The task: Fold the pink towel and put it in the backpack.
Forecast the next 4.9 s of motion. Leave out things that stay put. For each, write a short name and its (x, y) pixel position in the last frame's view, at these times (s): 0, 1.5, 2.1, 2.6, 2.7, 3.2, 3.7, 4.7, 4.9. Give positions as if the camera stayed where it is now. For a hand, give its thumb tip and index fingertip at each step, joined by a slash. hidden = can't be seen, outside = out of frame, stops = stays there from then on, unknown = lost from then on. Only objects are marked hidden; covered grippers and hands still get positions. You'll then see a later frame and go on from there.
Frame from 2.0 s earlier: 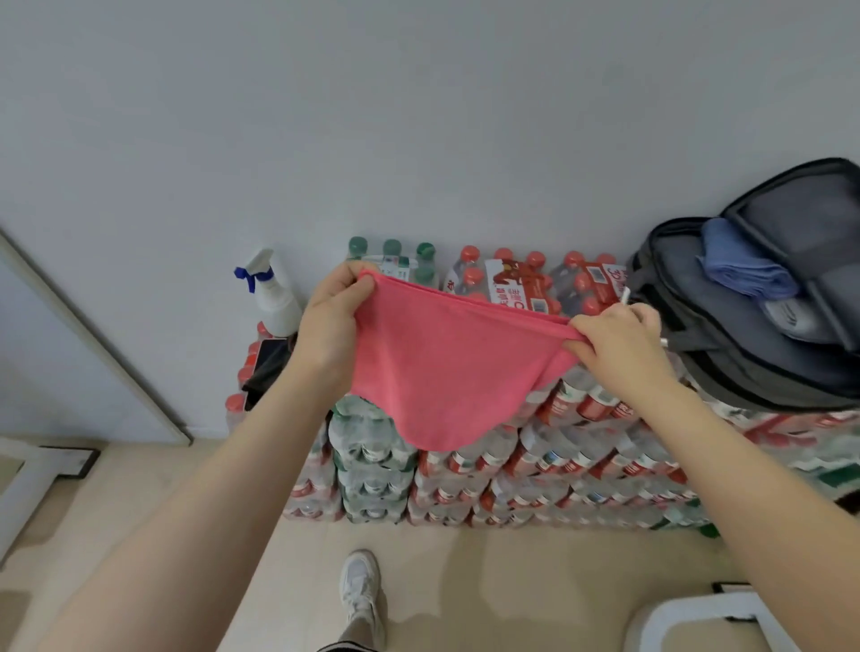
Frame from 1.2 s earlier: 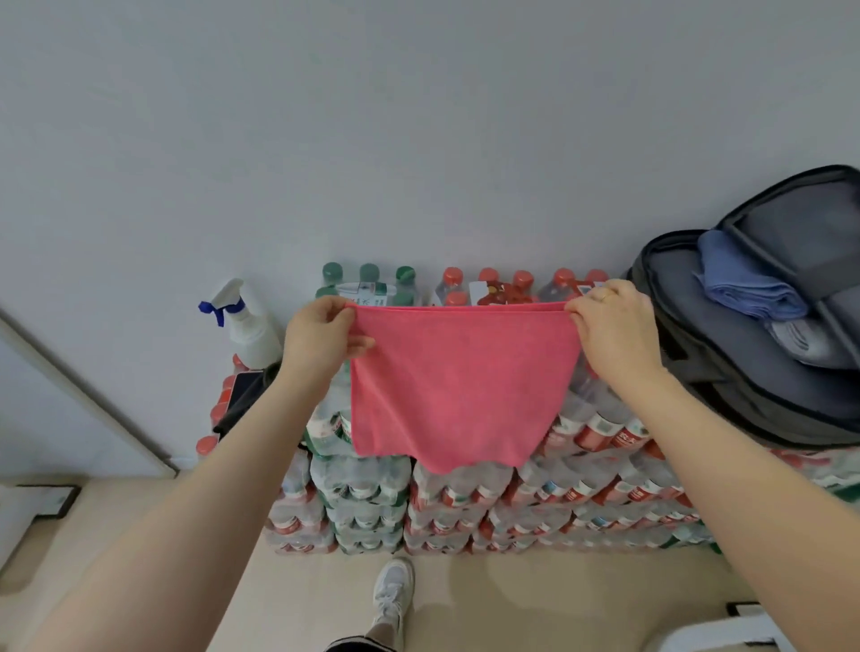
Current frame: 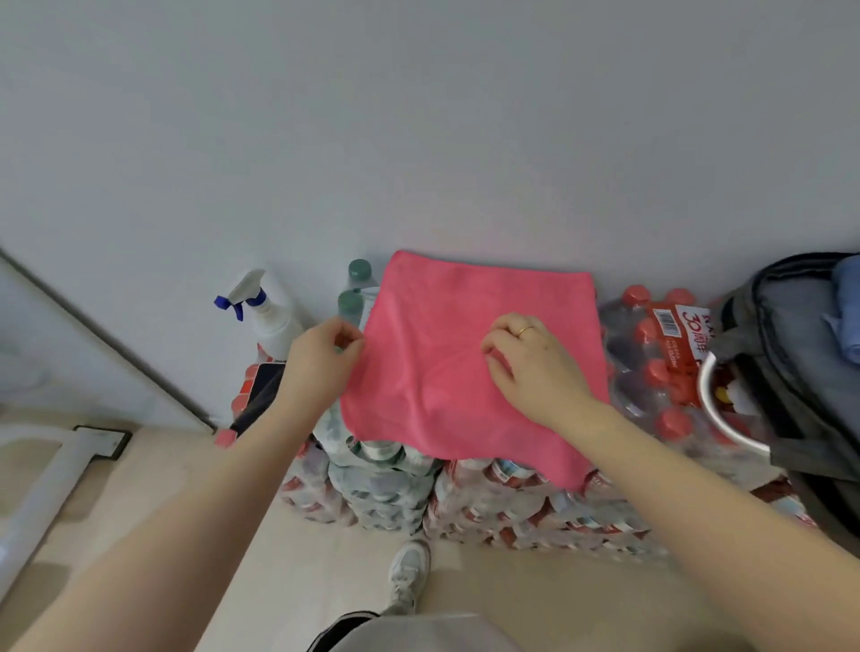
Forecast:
pink towel: (470, 360) (480, 379) (509, 432) (507, 398) (506, 383) (495, 352) (494, 343) stops
left hand: (358, 337)/(361, 340) (369, 411)/(371, 423) (385, 473)/(397, 485) (365, 446)/(386, 415) (374, 417)/(382, 400) (407, 311)/(416, 319) (401, 273)/(394, 294) (491, 328)/(447, 281) (535, 342)/(506, 294)
right hand: (493, 357)/(488, 355) (568, 449)/(570, 452) (653, 472)/(663, 477) (629, 428)/(639, 418) (630, 396)/(629, 392) (592, 302)/(587, 302) (602, 293)/(598, 308) (577, 331)/(603, 302) (592, 340)/(608, 338)

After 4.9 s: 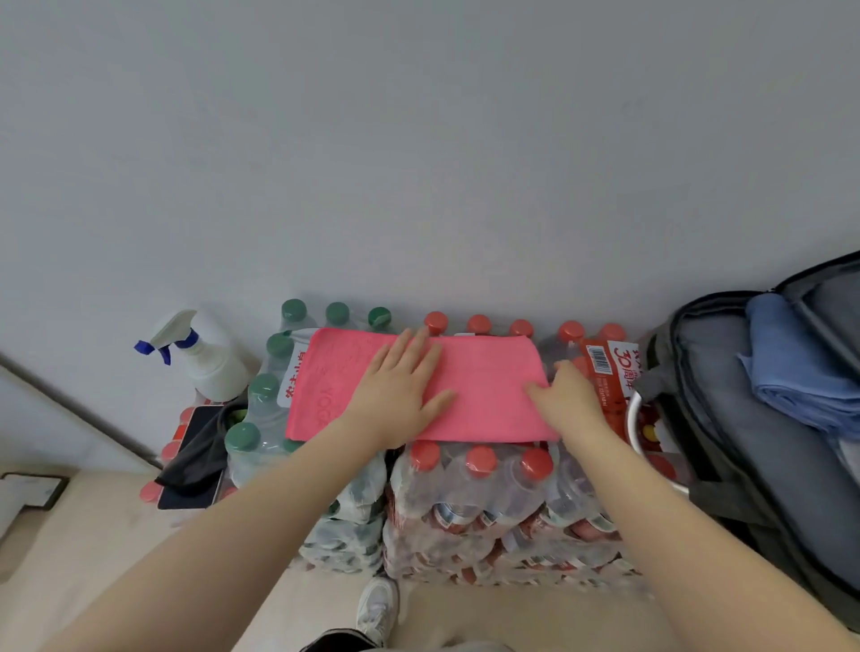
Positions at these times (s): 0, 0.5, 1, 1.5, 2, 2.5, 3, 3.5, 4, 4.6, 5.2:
pink towel: (433, 386) (495, 381) (465, 380) (451, 387) (440, 381) (493, 387) (504, 384) (500, 381) (500, 371) (689, 435) (830, 448)
left hand: (460, 389)/(437, 336) (540, 420)/(529, 360) (438, 375)/(474, 345) (440, 352)/(426, 337) (415, 371)/(418, 370) (501, 339)/(497, 345) (518, 418)/(527, 356) (500, 395)/(518, 335) (467, 448)/(515, 366) (730, 422)/(776, 327) outside
right hand: (525, 380)/(542, 377) (604, 367)/(596, 371) (474, 372)/(487, 364) (455, 378)/(474, 334) (462, 380)/(476, 332) (508, 350)/(478, 352) (511, 392)/(540, 339) (527, 424)/(511, 398) (526, 413)/(518, 383) (771, 379)/(766, 366) outside

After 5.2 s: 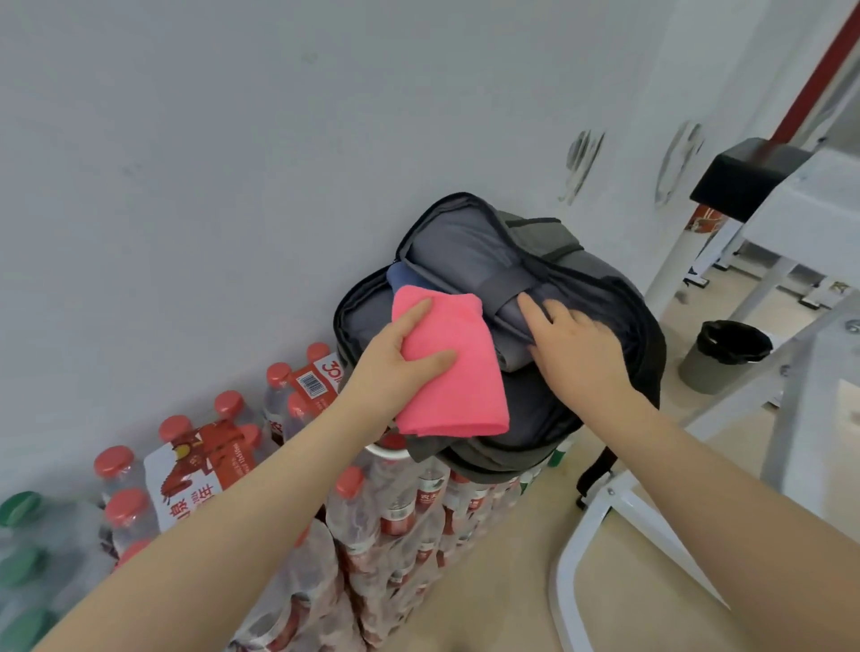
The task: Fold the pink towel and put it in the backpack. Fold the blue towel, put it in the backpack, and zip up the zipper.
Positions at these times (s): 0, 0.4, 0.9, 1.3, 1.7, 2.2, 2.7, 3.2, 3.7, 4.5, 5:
pink towel: (450, 363) (493, 345) (490, 363) (508, 340) (505, 350) (501, 347) (489, 350) stops
left hand: (454, 344)/(431, 288) (507, 348)/(452, 292) (489, 423)/(497, 367) (521, 364)/(531, 323) (500, 389)/(504, 348) (503, 383)/(512, 348) (418, 371)/(416, 366) (194, 593)/(179, 561) unknown
right hand: (552, 374)/(539, 319) (564, 278)/(549, 240) (550, 324)/(544, 282) (561, 300)/(549, 263) (522, 327)/(533, 280) (520, 329)/(531, 283) (500, 385)/(509, 330) (253, 585)/(234, 566) unknown

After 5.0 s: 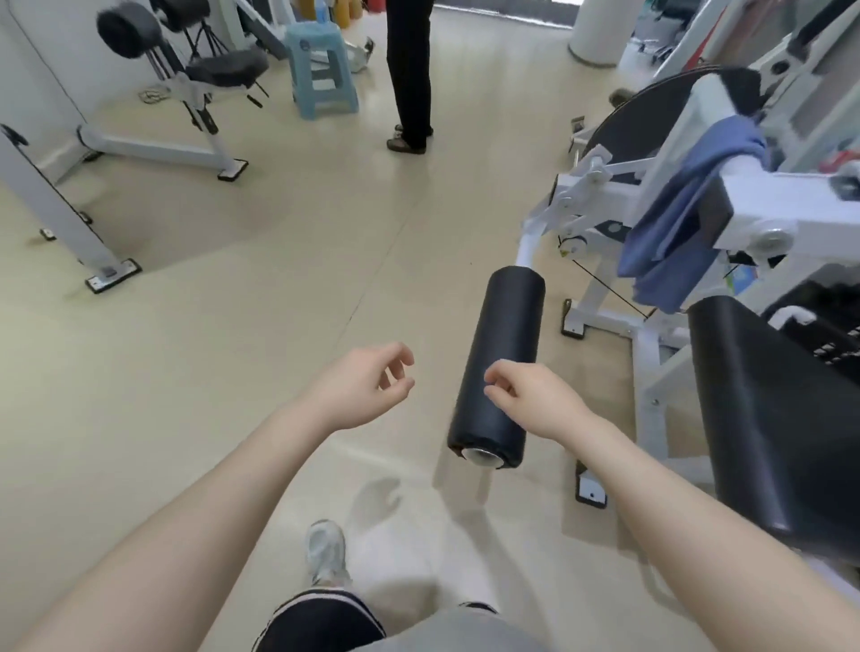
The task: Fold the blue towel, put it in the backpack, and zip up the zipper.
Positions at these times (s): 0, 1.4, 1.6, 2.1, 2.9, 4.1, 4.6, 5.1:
blue towel: (683, 215) (686, 218) (689, 221) (681, 182) (370, 420) hidden hidden hidden
left hand: (411, 375)/(414, 363) (700, 118)/(750, 102) (686, 136)/(724, 131) (682, 72)/(711, 82) (390, 349)/(408, 354) unknown
right hand: (486, 379)/(484, 375) (760, 113)/(774, 137) (743, 125)/(756, 153) (662, 115)/(669, 116) (429, 432)/(435, 414) unknown

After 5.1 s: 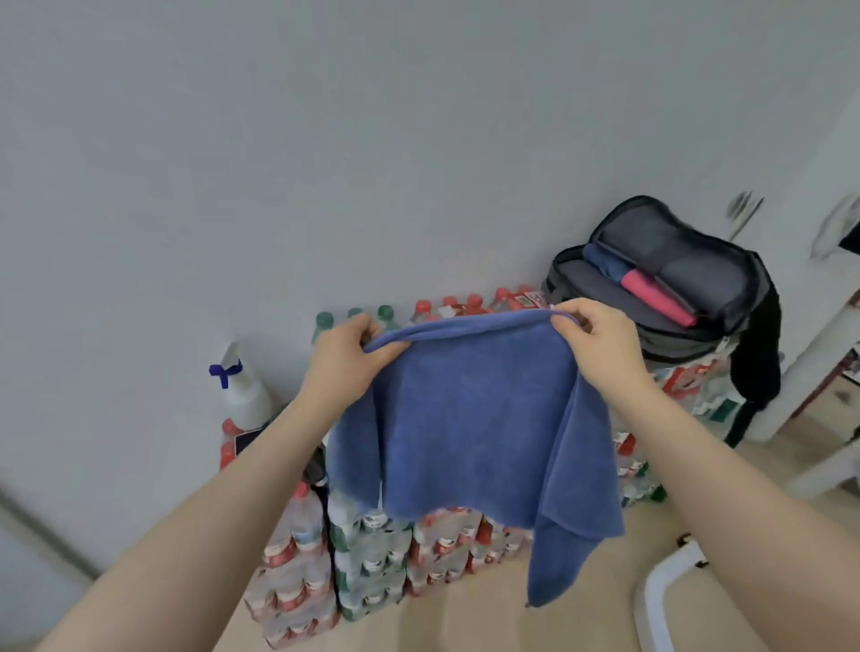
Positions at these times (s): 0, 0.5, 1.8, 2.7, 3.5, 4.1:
blue towel: (473, 423) (432, 319) (378, 352) (401, 348) (417, 346) (474, 339)
left hand: (400, 338)/(375, 351) (360, 253)/(346, 254) (259, 327)/(258, 333) (469, 365)/(495, 350) (495, 280)/(484, 291) (518, 241)/(514, 256)
right hand: (558, 314)/(543, 312) (478, 228)/(471, 234) (279, 281)/(274, 286) (509, 356)/(507, 346) (499, 344)/(498, 343) (579, 286)/(581, 292)

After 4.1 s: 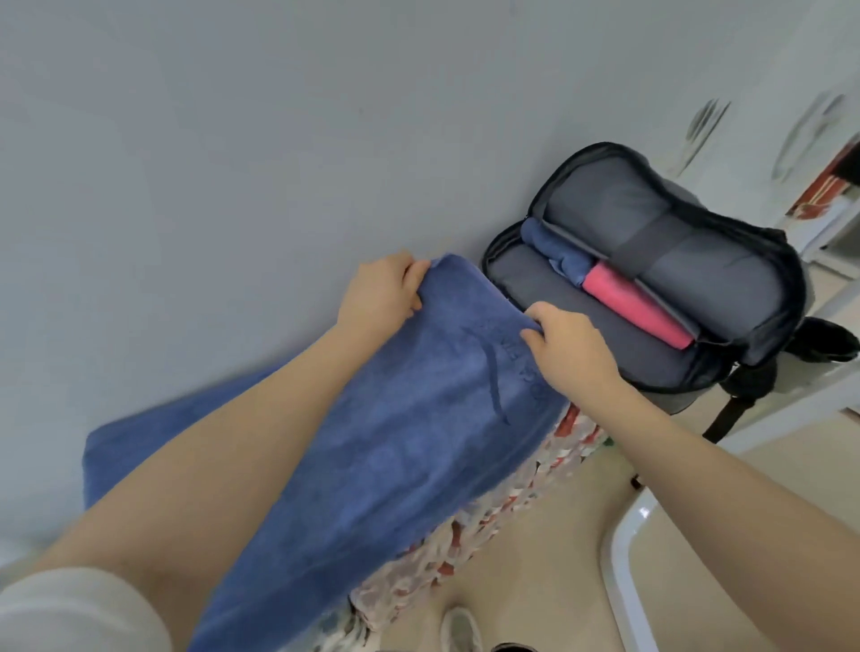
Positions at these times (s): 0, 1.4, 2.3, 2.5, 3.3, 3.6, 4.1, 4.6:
blue towel: (376, 450) (297, 493) (223, 545) (196, 555) (135, 594) (125, 593) (160, 585) outside
left hand: (422, 259)/(420, 289) (189, 411)/(187, 396) (100, 469)/(140, 483) (72, 467)/(74, 475) (39, 432)/(67, 436) (36, 441)/(62, 405) (12, 468)/(13, 438) outside
right hand: (530, 323)/(534, 331) (207, 347)/(213, 342) (86, 458)/(111, 469) (83, 457)/(100, 467) (34, 461)/(49, 464) (40, 435)/(84, 435) (201, 434)/(203, 457) (515, 512)/(548, 538)

